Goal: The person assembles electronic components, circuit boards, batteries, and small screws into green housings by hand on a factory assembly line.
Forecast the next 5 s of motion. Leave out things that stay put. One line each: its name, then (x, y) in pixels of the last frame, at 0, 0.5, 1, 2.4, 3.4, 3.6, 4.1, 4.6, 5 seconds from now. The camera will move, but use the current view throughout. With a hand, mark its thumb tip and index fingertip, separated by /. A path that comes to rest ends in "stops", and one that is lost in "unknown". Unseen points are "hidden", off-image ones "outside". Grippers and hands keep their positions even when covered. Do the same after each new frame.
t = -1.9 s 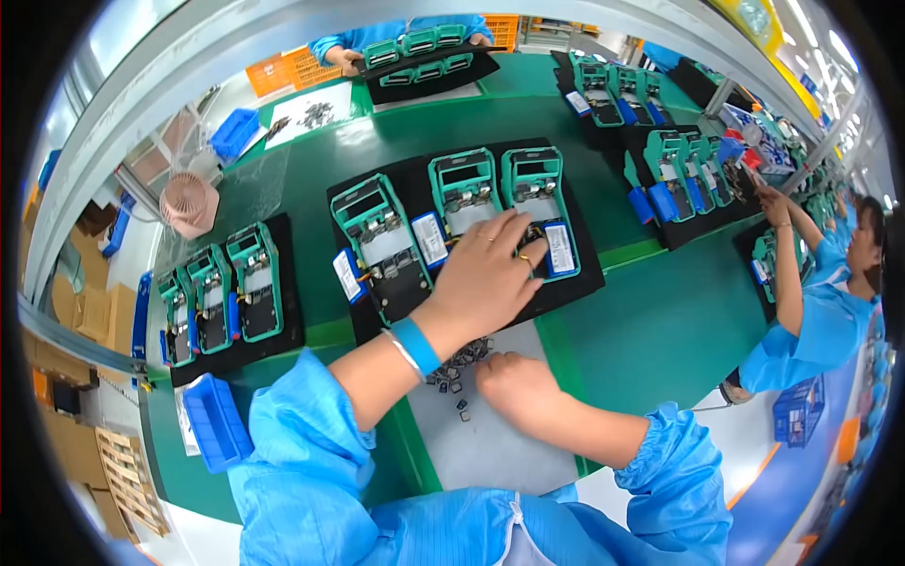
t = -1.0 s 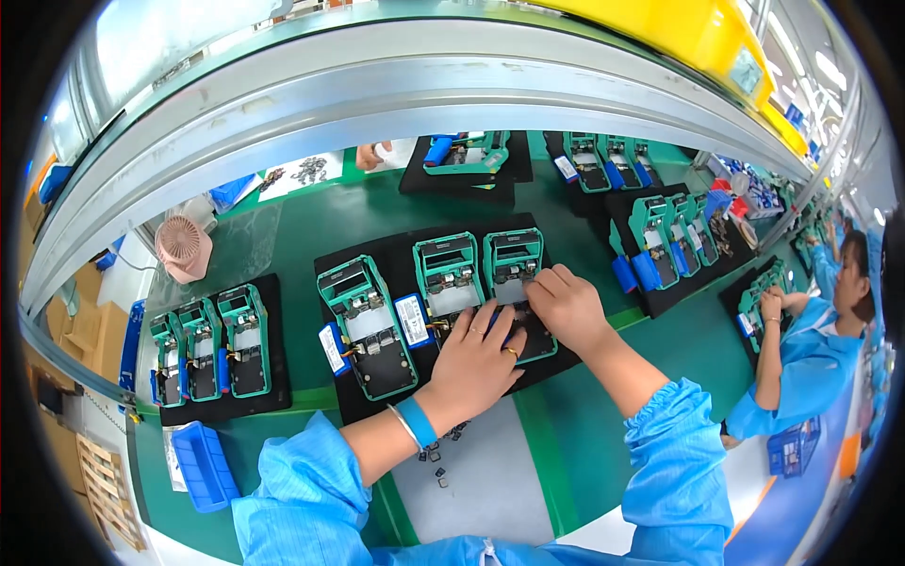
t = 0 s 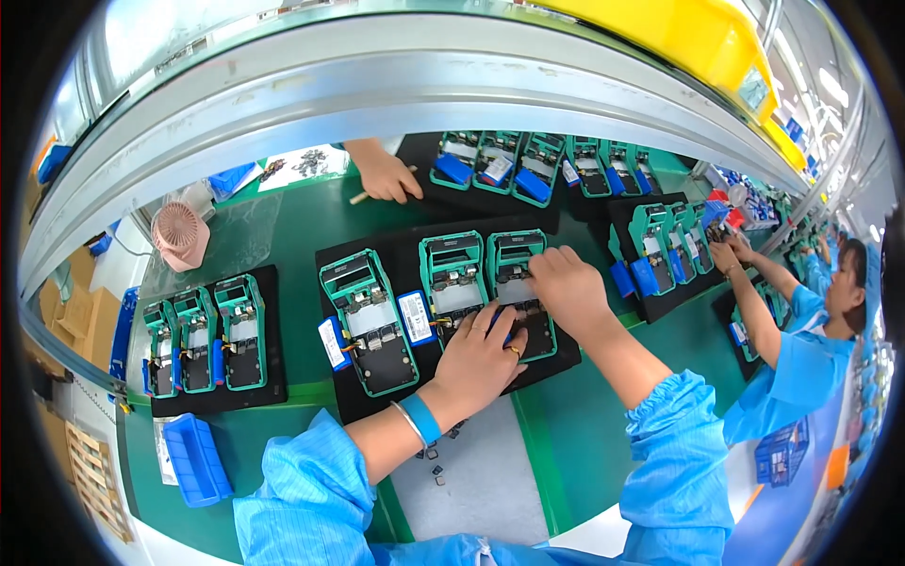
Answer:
black foam mat: (441, 333) (441, 333) (441, 333) (662, 415) (632, 407) stops
green housing with circuit board: (369, 321) (369, 321) (369, 321) (645, 404) (652, 396) (652, 396) (652, 396) (652, 396) hidden
green housing with circuit board: (455, 290) (455, 290) (455, 290) (682, 382) (684, 375) (684, 375) (684, 375) (684, 375) hidden
green housing with circuit board: (520, 290) (537, 279) (522, 281) (708, 363) (707, 359) (707, 359) (707, 359) (707, 359) hidden
green housing with circuit board: hidden hidden hidden (416, 303) (416, 303) (423, 294) (416, 318) (402, 320) (407, 319)
blue battery pack: (502, 323) (498, 320) (494, 318) (702, 390) (707, 382) (707, 382) (707, 382) (707, 382) hidden
blue battery pack: hidden hidden hidden (415, 323) (434, 325) (448, 324) (400, 337) (372, 333) (378, 336)
left hand: (518, 365)/(522, 332) (524, 341)/(529, 291) (319, 359)/(300, 328) (606, 449)/(606, 419) (417, 363)/(411, 328) (455, 351)/(446, 303) (411, 343)/(399, 317) (426, 384)/(417, 347) (432, 385)/(426, 350)
right hand: (541, 283)/(540, 276) (559, 283)/(561, 267) (573, 296)/(575, 288) (681, 416)/(682, 405) (450, 481)/(444, 473) (457, 492)/(446, 480) (459, 488)/(461, 483) (438, 354)/(437, 350) (436, 320)/(433, 318)

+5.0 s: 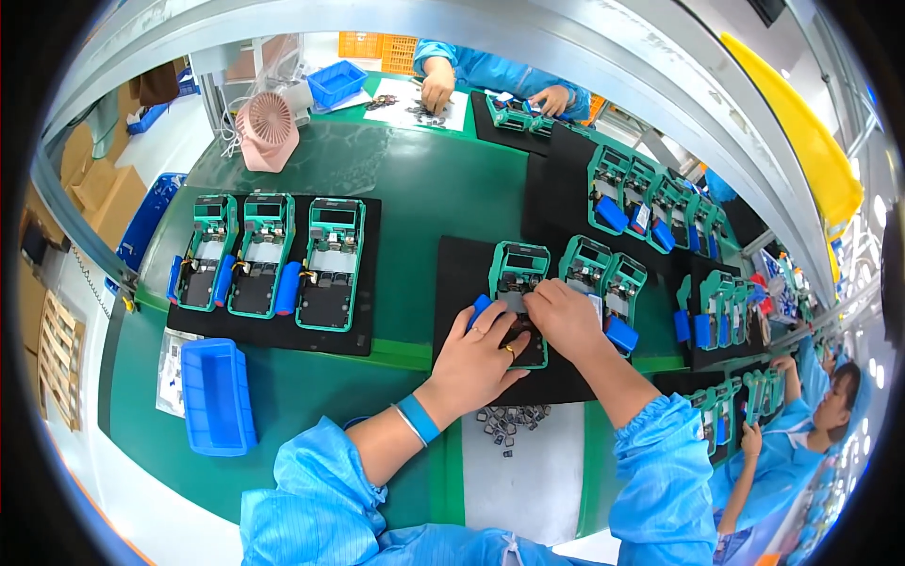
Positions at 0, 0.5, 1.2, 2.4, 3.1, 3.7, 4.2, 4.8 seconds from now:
green housing with circuit board: (519, 301) (520, 300) (518, 301) (494, 303) stops
green housing with circuit board: (583, 280) (583, 280) (583, 280) (583, 280) (566, 289) (558, 309) stops
blue battery pack: (481, 308) (481, 307) (480, 307) (453, 330) stops
blue battery pack: hidden hidden hidden (598, 318) (543, 296) hidden hidden hidden
left hand: (521, 371)/(527, 336) (524, 370)/(527, 334) (522, 370)/(527, 336) (587, 334)/(599, 291) (556, 351)/(573, 316) (553, 377)/(569, 340) stops
right hand: (536, 310)/(537, 307) (540, 304)/(540, 298) (536, 295)/(533, 286) (507, 470)/(507, 462) (573, 417)/(571, 407) (569, 323)/(571, 318) (573, 306)/(573, 301) (518, 447)/(509, 436)

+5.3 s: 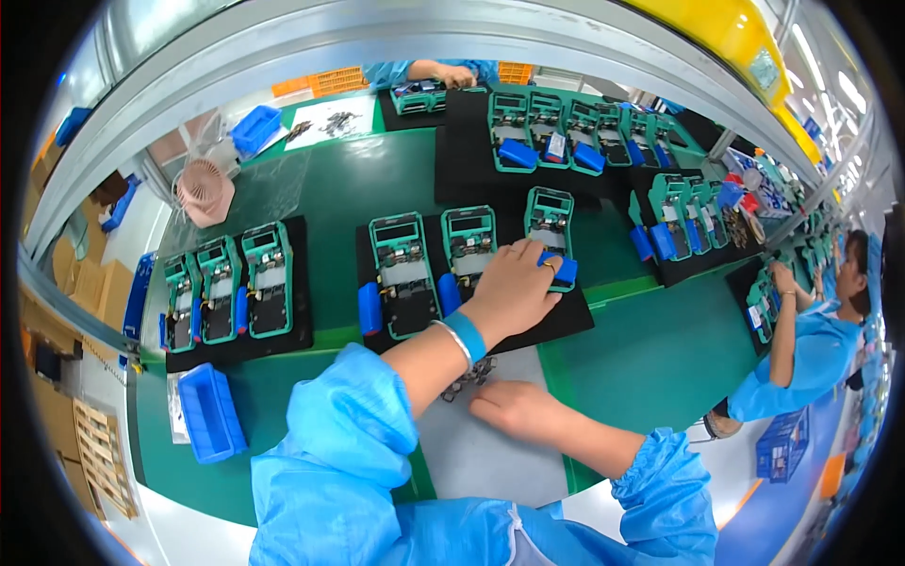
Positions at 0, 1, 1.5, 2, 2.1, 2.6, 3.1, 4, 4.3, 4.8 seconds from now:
black foam mat: (477, 280) (477, 280) (477, 280) (477, 280) (477, 280) (477, 280) (525, 330) (709, 339) stops
black foam mat: (520, 153) (520, 153) (520, 153) (520, 153) (520, 153) (520, 153) (520, 153) (520, 153) (520, 153) (513, 180)
green housing with circuit board: (404, 275) (404, 275) (404, 275) (404, 275) (404, 275) (404, 275) (470, 299) (683, 347) stops
green housing with circuit board: (472, 259) (472, 259) (472, 259) (472, 259) (472, 259) (472, 259) (534, 299) (709, 337) stops
green housing with circuit board: (550, 236) (532, 255) (538, 262) (542, 262) (541, 263) (537, 260) (585, 289) (731, 328) stops
green housing with circuit board: (512, 132) (512, 132) (512, 132) (512, 132) (512, 132) (512, 132) (512, 132) (512, 132) (512, 132) (501, 154)
green housing with circuit board: (550, 130) (550, 130) (550, 130) (550, 130) (550, 130) (550, 130) (550, 130) (550, 130) (550, 130) (541, 152)
green housing with circuit board: (584, 137) (584, 137) (584, 137) (584, 137) (584, 137) (584, 137) (584, 137) (584, 137) (584, 137) (577, 158)
blue battery pack: (369, 307) (369, 307) (369, 307) (369, 307) (369, 307) (369, 307) (429, 332) (670, 382) stops
blue battery pack: (450, 294) (450, 294) (450, 294) (450, 294) (450, 294) (450, 294) (508, 334) (674, 365) (706, 370) (706, 370)
blue battery pack: (560, 266) (496, 250) (503, 260) (506, 261) (505, 260) (506, 263) (564, 299) (722, 335) stops
left hand: (554, 298)/(557, 262) (539, 316)/(538, 271) (555, 320)/(545, 276) (556, 320)/(547, 277) (556, 320)/(548, 276) (392, 297)/(377, 265) (410, 316)/(407, 311) (623, 350)/(601, 323) (475, 218)/(448, 206) (433, 184)/(419, 188)
right hand: (488, 417)/(481, 409) (540, 367)/(540, 362) (556, 268)/(552, 261) (558, 259)/(553, 252) (558, 256)/(554, 248) (596, 291)/(599, 292) (623, 337)/(623, 329) (679, 319)/(684, 301) (603, 210)/(616, 207) (593, 200)/(598, 205)

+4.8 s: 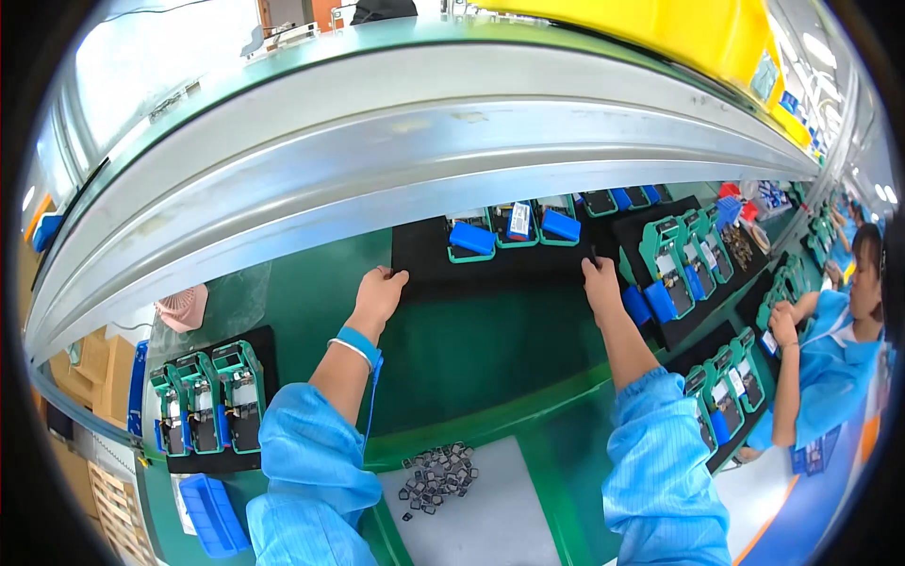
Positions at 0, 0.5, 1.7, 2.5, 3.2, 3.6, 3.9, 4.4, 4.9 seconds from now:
black foam mat: (492, 252) (445, 330) (435, 362) stops
green housing with circuit board: (471, 231) (406, 321) (393, 371) (408, 372) (404, 372) (406, 374) (359, 357) (344, 368) (344, 368)
green housing with circuit board: (516, 219) (459, 297) (438, 350) stops
green housing with circuit board: (559, 218) (521, 288) (513, 326) stops
blue battery pack: (472, 239) (419, 365) (408, 452) (339, 418) (340, 415) (346, 413) (297, 382) (303, 386) (309, 389)
blue battery pack: (519, 221) (476, 327) (464, 394) (464, 394) (464, 394) (464, 394) (464, 394) (464, 394) (466, 380)
blue battery pack: (561, 226) (531, 321) (530, 381) stops
left hand: (405, 272)/(392, 274) (351, 398)/(348, 404) (455, 434)/(443, 406) (438, 449)/(434, 412) (430, 440)/(432, 417) (440, 446)/(431, 416) (394, 421)/(378, 377) (357, 401)/(350, 360) (476, 413)/(475, 372)
right hand: (583, 258)/(591, 260) (562, 341)/(573, 333) (483, 486)/(489, 478) (456, 440)/(447, 436) (439, 370)/(435, 371) (426, 370)/(422, 370) (431, 510)/(418, 507) (428, 516)/(426, 507) (470, 502)/(475, 498)

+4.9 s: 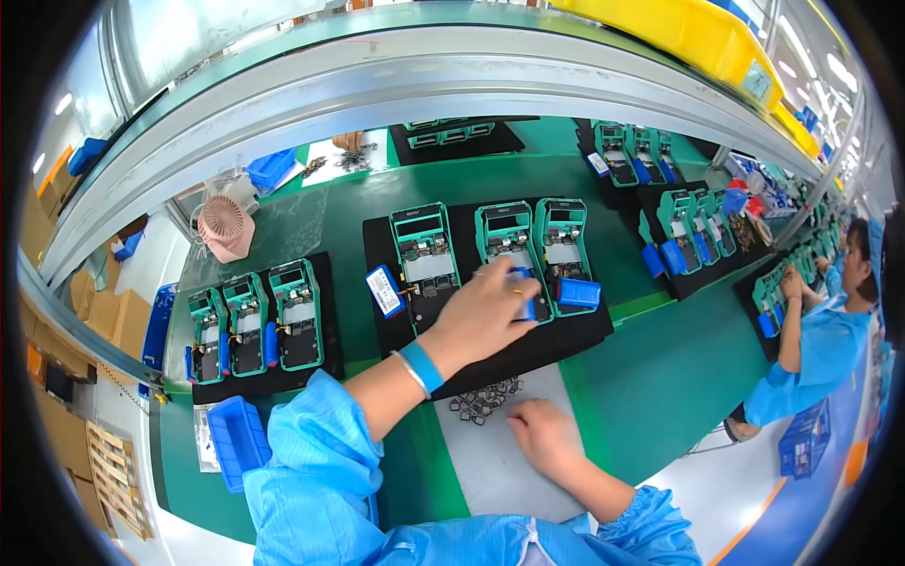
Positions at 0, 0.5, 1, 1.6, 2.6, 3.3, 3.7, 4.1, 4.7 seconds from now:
green housing with circuit board: (511, 260) (511, 264) (490, 261) stops
blue battery pack: (523, 290) (474, 280) hidden hidden hidden hidden (466, 293) stops
blue battery pack: (578, 293) (578, 293) (578, 293) (578, 293) (578, 293) (578, 293) (589, 292) (543, 266) (529, 259)
left hand: (525, 326)/(528, 288) (523, 335)/(527, 283) (507, 332)/(508, 285) (513, 331)/(513, 285) (509, 314)/(506, 285) (498, 304)/(514, 279) (584, 316)/(599, 277) (537, 257)/(538, 233) (561, 320)/(566, 279)
right hand: (510, 424)/(514, 419) (545, 440)/(542, 433) (524, 286)/(525, 283) (523, 267)/(517, 262) (504, 331)/(508, 325) (523, 435)/(517, 429) (511, 444)/(515, 437) (571, 361)/(570, 356) (580, 267)/(581, 260)

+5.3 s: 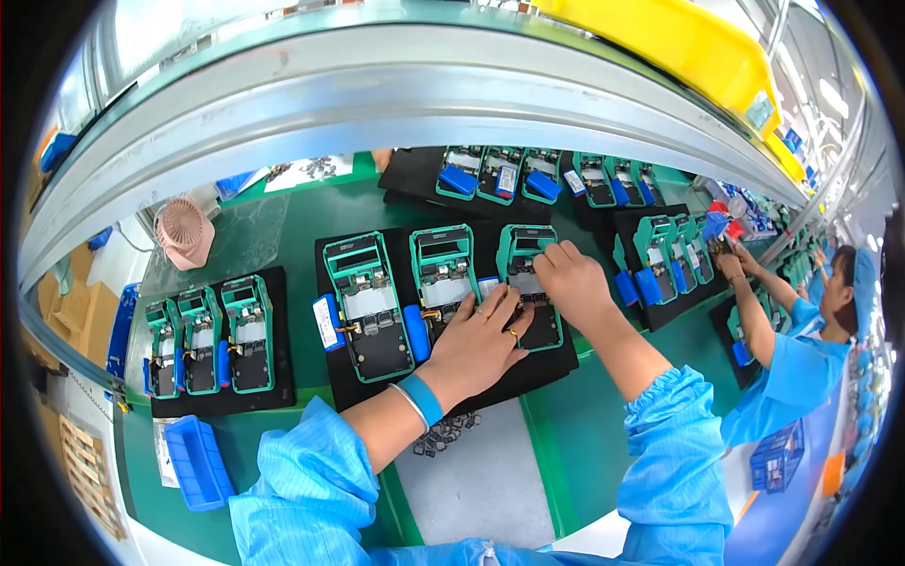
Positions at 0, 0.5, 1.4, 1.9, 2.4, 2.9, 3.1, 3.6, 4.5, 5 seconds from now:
black foam mat: (450, 318) (444, 326) (539, 403) (639, 421) (677, 388) stops
green housing with circuit board: (369, 304) (370, 305) (497, 386) (621, 412) (664, 385) (664, 385) (664, 385) (664, 385) hidden hidden
green housing with circuit board: (447, 290) (450, 292) (554, 378) (658, 397) (691, 367) (691, 367) (691, 367) (691, 367) hidden hidden
green housing with circuit board: (530, 284) (531, 284) (616, 362) (694, 379) (711, 350) (711, 350) (711, 350) (711, 350) hidden hidden
blue battery pack: (328, 321) (329, 323) (449, 390) (589, 422) (646, 399) (646, 399) (646, 399) (646, 399) hidden hidden
blue battery pack: (416, 333) (419, 335) (538, 421) (652, 427) (689, 394) (689, 394) (689, 394) (689, 394) hidden hidden
blue battery pack: (489, 289) (498, 302) (605, 392) (698, 398) (712, 372) hidden hidden hidden hidden hidden
blue battery pack: hidden hidden (414, 362) (414, 362) (414, 362) (414, 362) (420, 364) (389, 339) (377, 332) (375, 333)
left hand: (523, 352)/(530, 310) (345, 370)/(328, 332) (447, 445)/(439, 405) (579, 464)/(571, 440) (615, 455)/(613, 423) (449, 461)/(456, 441) (436, 395)/(431, 357) (382, 310)/(374, 297) (443, 387)/(437, 352) (443, 385)/(440, 350)
right hand: (550, 278)/(550, 273) (547, 345)/(563, 298) (630, 403)/(641, 380) (685, 444)/(687, 434) (640, 453)/(639, 440) (490, 422)/(488, 413) (485, 421)/(485, 412) (493, 432)/(493, 431) (440, 321)/(437, 320) (437, 310)/(435, 305)

